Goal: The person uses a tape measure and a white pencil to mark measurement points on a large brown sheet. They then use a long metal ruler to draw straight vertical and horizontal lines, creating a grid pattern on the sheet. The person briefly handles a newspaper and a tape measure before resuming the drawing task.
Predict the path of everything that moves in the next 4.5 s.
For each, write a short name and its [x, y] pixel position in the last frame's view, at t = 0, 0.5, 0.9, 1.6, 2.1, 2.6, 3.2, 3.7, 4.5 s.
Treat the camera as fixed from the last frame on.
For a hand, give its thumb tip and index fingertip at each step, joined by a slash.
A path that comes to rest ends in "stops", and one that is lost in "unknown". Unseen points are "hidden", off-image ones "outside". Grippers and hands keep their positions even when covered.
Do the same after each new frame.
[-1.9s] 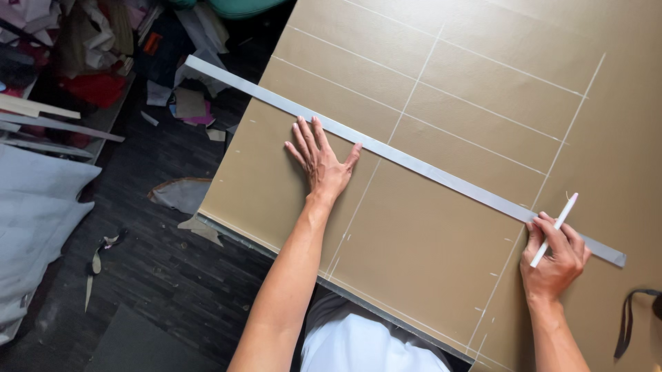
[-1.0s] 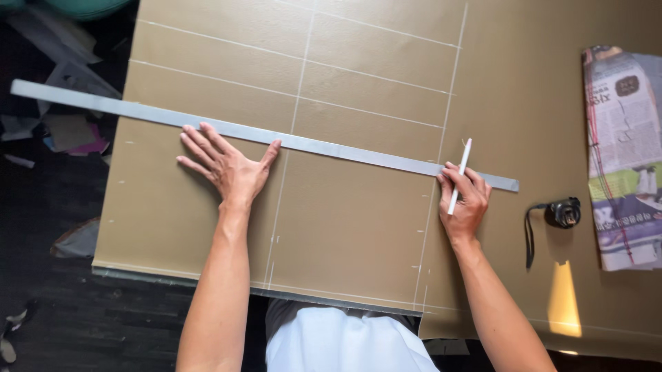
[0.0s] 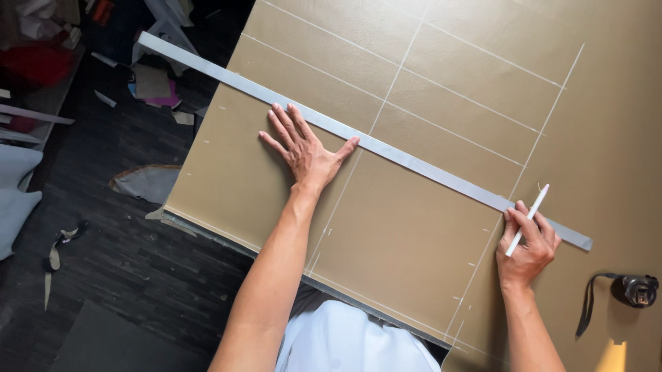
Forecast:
long metal ruler: [364, 142] [366, 143] [357, 138] [324, 127] [340, 131] [344, 120] [353, 154] [357, 154] [338, 145]
white pencil: [528, 220] [529, 200] [399, 135] [280, 72] [536, 215] [521, 227] [521, 239] [524, 234] [498, 238]
left hand: [360, 143]/[286, 105] [363, 145]/[290, 108] [361, 141]/[289, 107] [346, 148]/[282, 108] [348, 136]/[279, 98] [337, 137]/[288, 93] [312, 136]/[269, 108] [310, 134]/[264, 107] [325, 145]/[262, 102]
right hand: [510, 217]/[512, 217] [521, 197]/[531, 180] [392, 129]/[383, 129] [269, 62]/[266, 70] [530, 208]/[521, 204] [497, 224]/[513, 213] [495, 235]/[508, 227] [502, 234]/[509, 229] [483, 233]/[485, 226]

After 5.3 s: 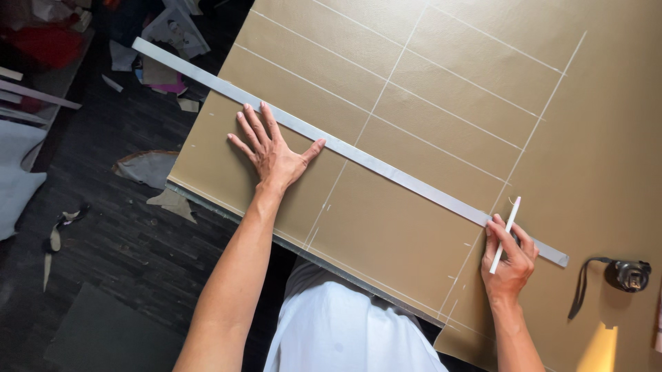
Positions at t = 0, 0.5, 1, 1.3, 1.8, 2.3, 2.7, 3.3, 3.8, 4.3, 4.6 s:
long metal ruler: [346, 151] [341, 153] [304, 147] [317, 149] [332, 148] [334, 147] [336, 150] [346, 169] [340, 169] [320, 157] [323, 171]
white pencil: [505, 236] [381, 161] [258, 94] [292, 107] [514, 235] [516, 234] [508, 237] [506, 257] [504, 255] [485, 244] [488, 248]
left hand: [325, 147]/[259, 105] [323, 147]/[254, 109] [321, 163]/[250, 121] [323, 153]/[253, 114] [327, 149]/[263, 106] [319, 143]/[260, 109] [318, 144]/[257, 111] [314, 153]/[257, 118] [314, 156]/[257, 121] [304, 159]/[237, 116] [304, 175]/[236, 136]
right hand: [490, 230]/[493, 222] [377, 159]/[368, 152] [247, 92]/[245, 92] [287, 102]/[281, 106] [508, 235]/[500, 231] [486, 236]/[503, 224] [482, 236]/[494, 226] [483, 251]/[486, 250] [484, 250]/[485, 250] [463, 244]/[468, 239] [471, 248]/[475, 241]

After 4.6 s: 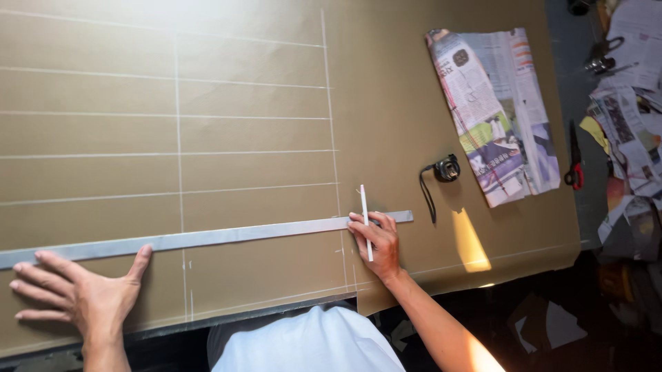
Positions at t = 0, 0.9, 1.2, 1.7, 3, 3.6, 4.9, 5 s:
long metal ruler: [165, 242] [181, 228] [170, 233] [129, 247] [166, 246] [170, 251] [185, 261] [182, 261]
white pencil: [366, 222] [250, 209] [227, 214] outside [373, 230] [373, 240] [378, 258] [377, 257]
left hand: [150, 254]/[33, 256] [167, 235]/[50, 236] [165, 238]/[42, 246] [168, 248]/[40, 254] [155, 246]/[44, 249] [156, 257]/[45, 255] [165, 263]/[55, 263] [164, 263]/[52, 263]
right hand: [354, 229]/[352, 223] [253, 208]/[240, 204] [224, 212]/[215, 212] outside [354, 242]/[355, 228] [354, 251]/[354, 242] [358, 264]/[358, 258] [357, 263]/[357, 257]

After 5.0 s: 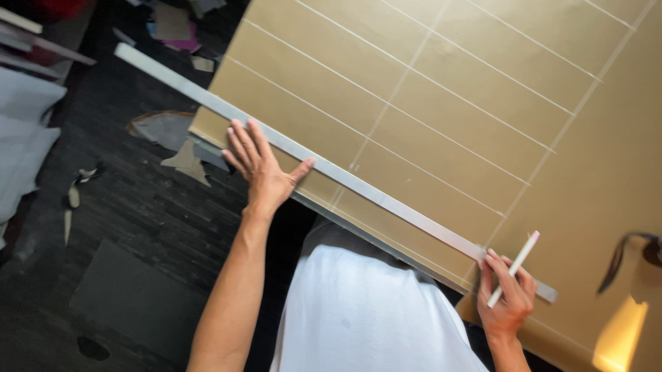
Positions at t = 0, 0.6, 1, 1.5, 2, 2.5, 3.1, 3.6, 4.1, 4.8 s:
long metal ruler: [331, 170] [330, 166] [322, 171] [289, 170] [300, 179] [316, 171] [308, 164] [307, 154] [325, 80] [288, 58]
white pencil: [513, 269] [513, 260] [455, 207] [345, 183] [242, 130] [510, 266] [453, 221] [396, 241] [355, 198] [307, 177]
left hand: [315, 166]/[245, 121] [321, 164]/[241, 116] [319, 171]/[239, 123] [309, 179]/[222, 137] [314, 188]/[235, 142] [313, 173]/[231, 127] [307, 169]/[239, 124] [296, 154]/[288, 145] [268, 121]/[248, 103] [277, 99]/[250, 89]
right hand: [483, 262]/[490, 256] [481, 252]/[492, 246] [460, 209]/[444, 192] [341, 182]/[328, 176] [236, 130]/[226, 128] [505, 267]/[494, 254] [450, 216]/[438, 219] [379, 222]/[378, 211] [336, 181]/[338, 166] [296, 163]/[295, 155]

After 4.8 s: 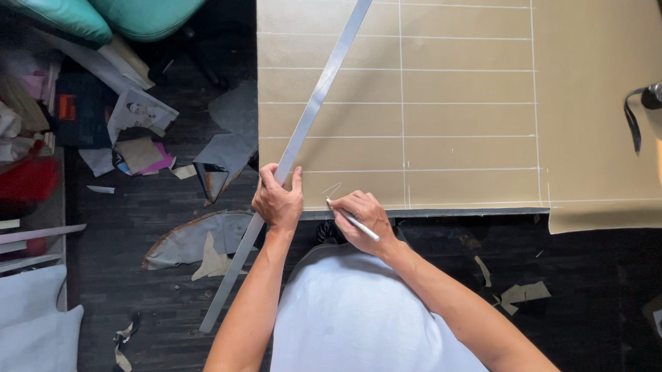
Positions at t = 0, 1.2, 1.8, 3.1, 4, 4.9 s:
long metal ruler: [300, 134] [330, 109] [370, 172] outside outside outside
white pencil: [354, 220] [498, 237] [566, 266] outside outside outside
black tape measure with strap: [653, 96] [653, 96] [653, 96] [653, 96] outside outside
left hand: [299, 169]/[276, 169] [309, 167]/[288, 164] [335, 216]/[320, 213] outside outside outside
right hand: [339, 212]/[336, 205] [482, 221]/[482, 213] [566, 240]/[559, 224] outside outside outside

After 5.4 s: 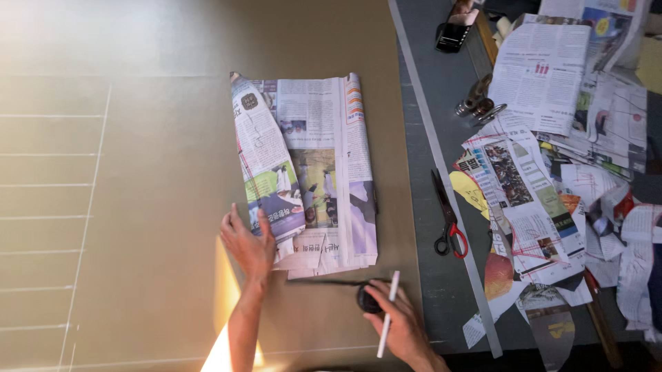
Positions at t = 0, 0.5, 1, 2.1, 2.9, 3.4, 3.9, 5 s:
white pencil: [388, 314] [437, 307] [451, 302] [428, 304] [399, 332] [406, 279] [411, 324] [406, 312]
black tape measure with strap: [371, 298] [421, 279] [434, 273] [406, 310] [379, 336] [404, 337] stops
folded newspaper sheets: [308, 174] [324, 141] [283, 55] [336, 91] stops
left hand: [261, 211]/[230, 203] [274, 132]/[263, 121] [244, 89]/[239, 90] [405, 318]/[395, 283] [398, 309]/[398, 303] [404, 290]/[409, 269] [424, 322]/[422, 307] [413, 307]/[410, 294]
right hand: [368, 317]/[369, 287] [412, 297]/[427, 275] [426, 294]/[438, 275] [403, 309]/[402, 281] [386, 328]/[381, 314] [435, 282]/[424, 261] [430, 305]/[423, 300] [421, 306]/[415, 302]

